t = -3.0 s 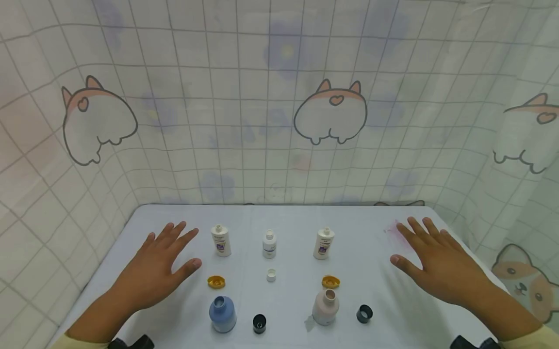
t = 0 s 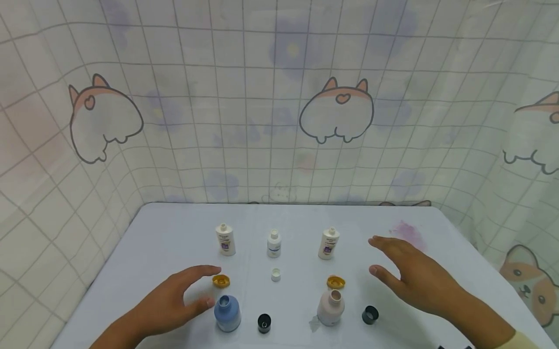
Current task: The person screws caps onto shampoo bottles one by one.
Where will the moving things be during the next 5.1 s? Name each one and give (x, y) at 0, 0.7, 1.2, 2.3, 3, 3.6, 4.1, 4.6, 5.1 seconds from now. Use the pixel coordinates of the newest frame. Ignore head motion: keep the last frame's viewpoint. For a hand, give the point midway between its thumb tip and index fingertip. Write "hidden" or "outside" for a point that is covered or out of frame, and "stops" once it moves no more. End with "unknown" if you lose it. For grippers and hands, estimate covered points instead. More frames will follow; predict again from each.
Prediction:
left hand: (223, 280) (227, 294) (229, 300) (232, 303) stops
right hand: (364, 253) (357, 257) (351, 257) (335, 260) (324, 263) (317, 266) (308, 268) (299, 273) (290, 278)

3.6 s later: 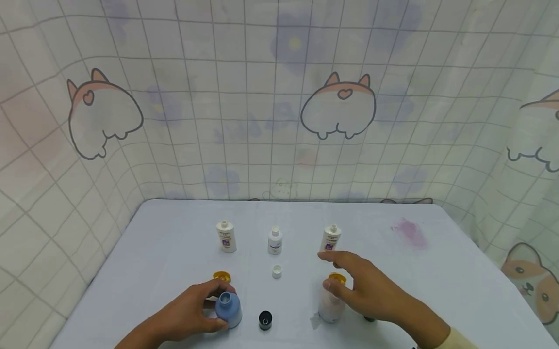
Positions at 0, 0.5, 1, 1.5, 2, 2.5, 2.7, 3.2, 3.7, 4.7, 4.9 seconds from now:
right hand: (318, 264) (310, 267) (300, 271) (291, 276) (284, 282) (277, 288) (273, 291) (267, 297) (266, 299) (262, 311) (262, 312)

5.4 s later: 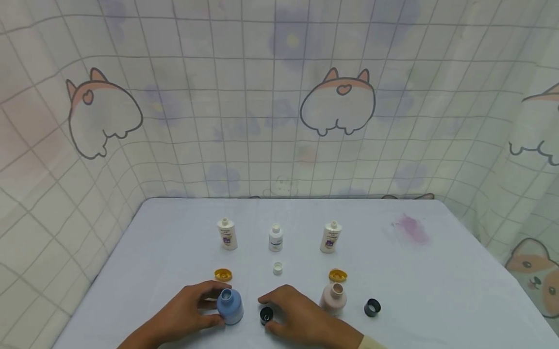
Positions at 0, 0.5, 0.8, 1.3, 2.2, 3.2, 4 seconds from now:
black screw cap: (266, 315) (267, 314) (268, 310) (268, 301) (264, 292) (257, 288) (251, 290)
right hand: (261, 310) (264, 312) (265, 308) (264, 298) (263, 288) (254, 283) (248, 285)

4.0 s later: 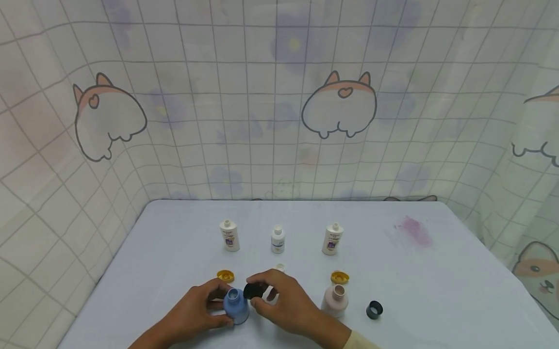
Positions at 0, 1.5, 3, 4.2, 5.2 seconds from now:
black screw cap: (252, 291) (242, 290) (233, 290) stops
right hand: (250, 287) (241, 283) (228, 288) stops

